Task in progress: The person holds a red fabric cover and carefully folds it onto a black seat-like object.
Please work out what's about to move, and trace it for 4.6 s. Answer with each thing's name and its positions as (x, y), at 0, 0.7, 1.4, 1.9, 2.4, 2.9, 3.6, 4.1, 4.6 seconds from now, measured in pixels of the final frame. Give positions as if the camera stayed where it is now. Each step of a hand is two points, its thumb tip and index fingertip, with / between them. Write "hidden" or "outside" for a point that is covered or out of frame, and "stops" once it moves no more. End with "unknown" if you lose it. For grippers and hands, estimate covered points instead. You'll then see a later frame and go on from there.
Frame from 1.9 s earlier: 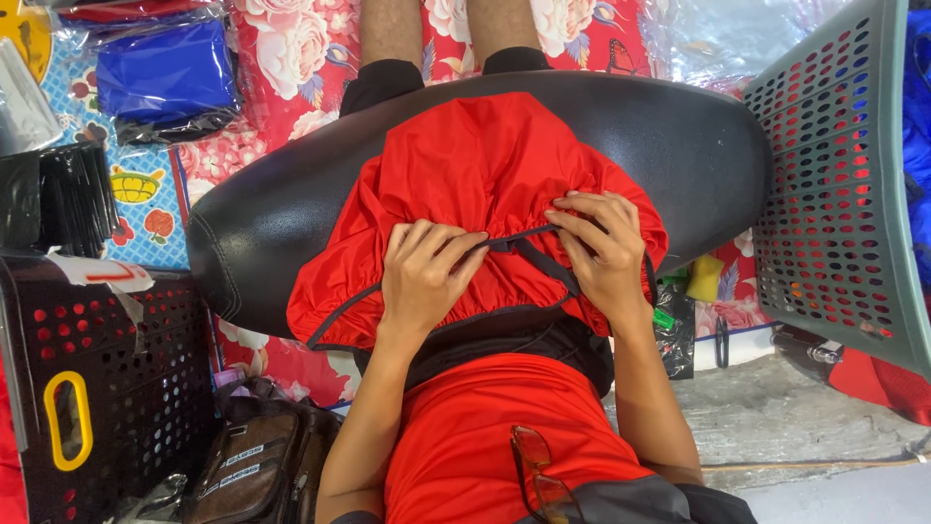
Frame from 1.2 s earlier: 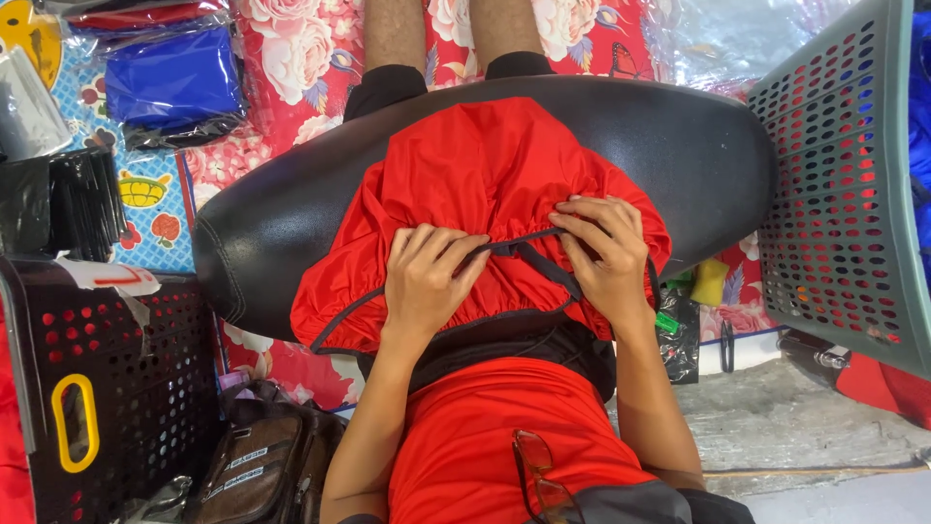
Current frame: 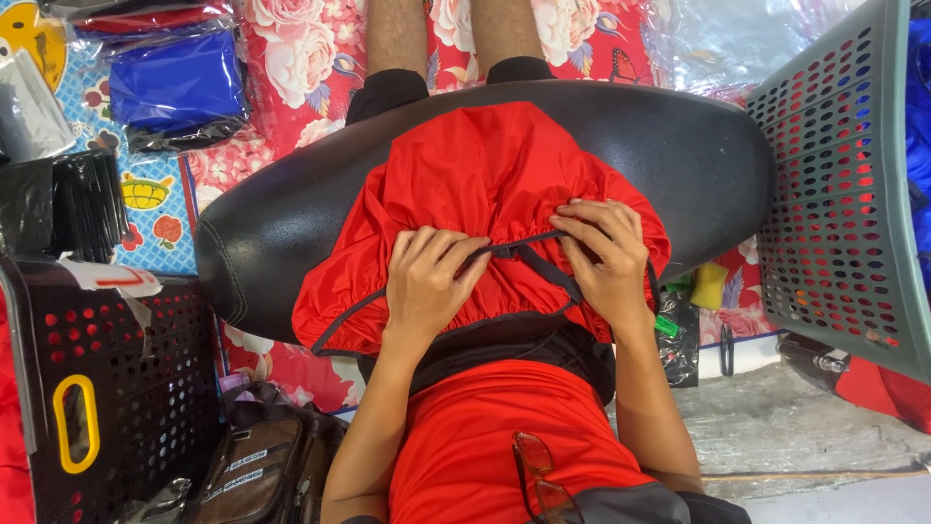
red fabric seat cover with black elastic trim: (486, 213) (484, 213) (484, 215) (460, 230) (451, 229) (447, 232) (453, 242) (445, 235) (462, 244)
left hand: (488, 247)/(485, 240) (485, 247)/(484, 241) (484, 248)/(484, 245) (391, 259)/(396, 255) (431, 304)/(447, 271) (414, 252)/(422, 250) (341, 283)/(344, 303) (438, 281)/(420, 263) (434, 274)/(433, 290)
right hand: (561, 225)/(549, 216) (560, 225)/(549, 216) (564, 231)/(552, 224) (622, 234)/(613, 228) (607, 248)/(617, 246) (634, 235)/(631, 233) (724, 212)/(726, 195) (578, 240)/(582, 217) (560, 246)/(555, 252)

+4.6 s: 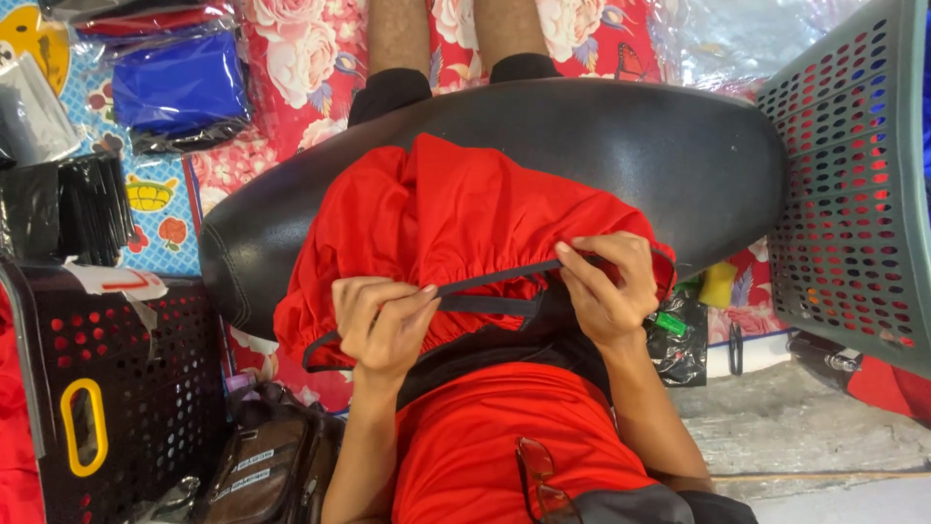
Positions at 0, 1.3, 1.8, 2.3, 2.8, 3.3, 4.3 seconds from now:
left hand: (434, 271)/(433, 287) (417, 266)/(402, 284) (372, 265)/(382, 287) (432, 276)/(432, 284) (474, 265)/(472, 269) (440, 257)/(439, 259) (393, 247)/(387, 282)
right hand: (561, 242)/(556, 247) (605, 243)/(594, 249) (634, 244)/(627, 255) (599, 237)/(593, 246) (561, 256)/(583, 243) (647, 238)/(645, 241) (656, 226)/(653, 256)

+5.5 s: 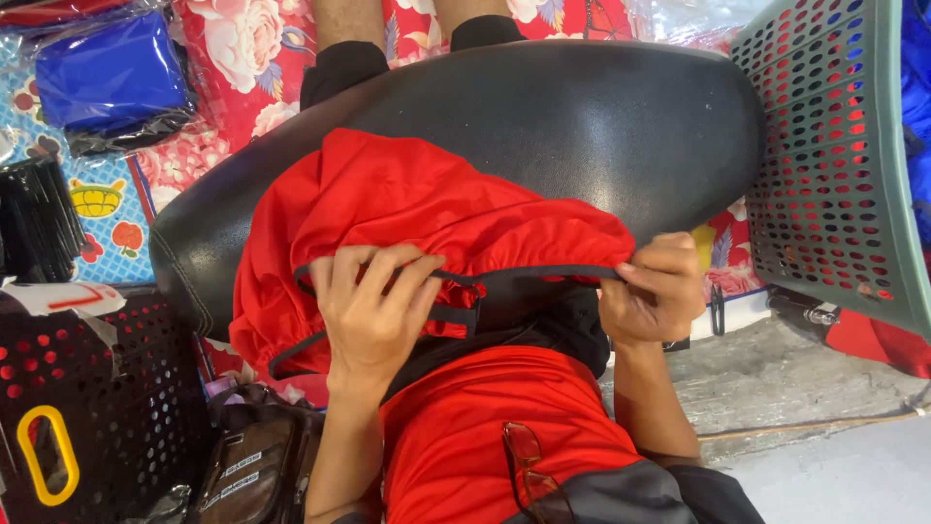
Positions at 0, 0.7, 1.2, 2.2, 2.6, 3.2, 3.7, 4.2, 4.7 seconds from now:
red fabric seat cover with black elastic trim: (410, 229) (406, 230) (409, 238) (457, 227) (453, 224) (460, 234) (465, 235) (448, 220) (450, 232)
left hand: (423, 260)/(441, 256) (388, 252)/(398, 265) (373, 257)/(384, 283) (202, 293)/(214, 304) (354, 311)/(332, 282) (378, 264)/(367, 272) (287, 272)/(280, 287) (349, 252)/(364, 267) (287, 254)/(302, 279)
right hand: (624, 239)/(619, 272) (608, 240)/(623, 237) (633, 214)/(633, 249) (725, 192)/(753, 195) (655, 199)/(684, 212) (662, 213)/(681, 229) (696, 199)/(708, 226) (596, 252)/(595, 258) (650, 226)/(636, 250)

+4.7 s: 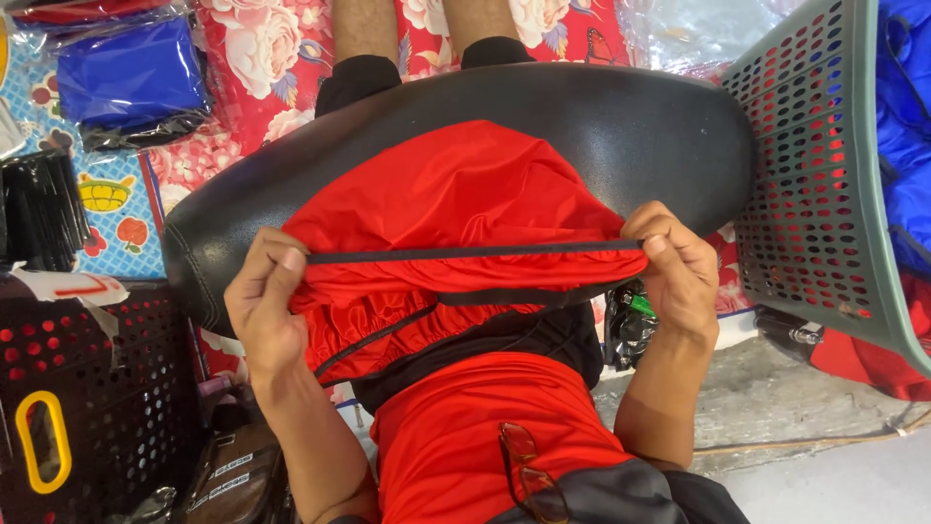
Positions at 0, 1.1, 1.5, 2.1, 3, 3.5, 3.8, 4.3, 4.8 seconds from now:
red fabric seat cover with black elastic trim: (458, 237) (450, 222) (453, 219) (470, 229) (491, 234) (491, 232) (489, 228) (467, 227) (466, 218)
left hand: (300, 251)/(312, 276) (526, 290)/(509, 258) (483, 250)/(491, 245) (288, 265)/(290, 268) (368, 275)/(377, 298) (320, 256)/(331, 279) (414, 293)/(422, 286) (288, 260)/(278, 239) (480, 254)/(478, 244)
right hand: (650, 239)/(635, 262) (604, 248)/(614, 280) (576, 248)/(597, 282) (643, 235)/(639, 251) (621, 241)/(615, 260) (666, 205)/(659, 239) (594, 246)/(597, 244) (574, 253)/(600, 228) (509, 267)/(530, 247)

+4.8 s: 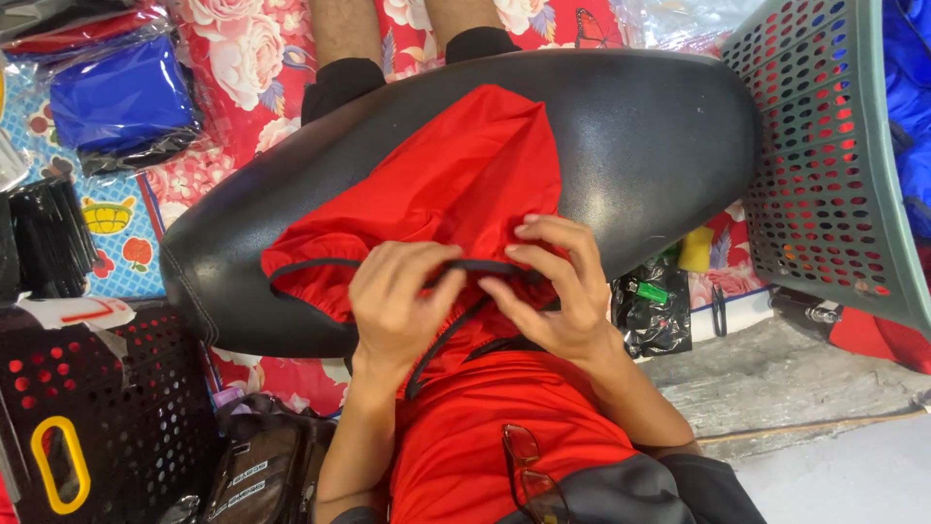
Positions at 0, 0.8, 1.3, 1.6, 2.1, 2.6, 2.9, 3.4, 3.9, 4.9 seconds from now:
left hand: (462, 257)/(458, 248) (444, 279)/(434, 304) (476, 263)/(477, 261) (489, 262)/(489, 261) (490, 262)/(490, 264) (493, 262)/(494, 266) (494, 270)/(497, 274) (499, 274)/(496, 269) (493, 269)/(493, 266) (491, 267)/(495, 263)
right hand: (491, 269)/(510, 248) (536, 251)/(538, 256) (499, 292)/(511, 271) (504, 255)/(499, 245) (500, 265)/(503, 257) (506, 261)/(509, 259) (510, 260)/(511, 258) (515, 261)/(518, 257) (510, 271)/(508, 264) (512, 261)/(511, 253)

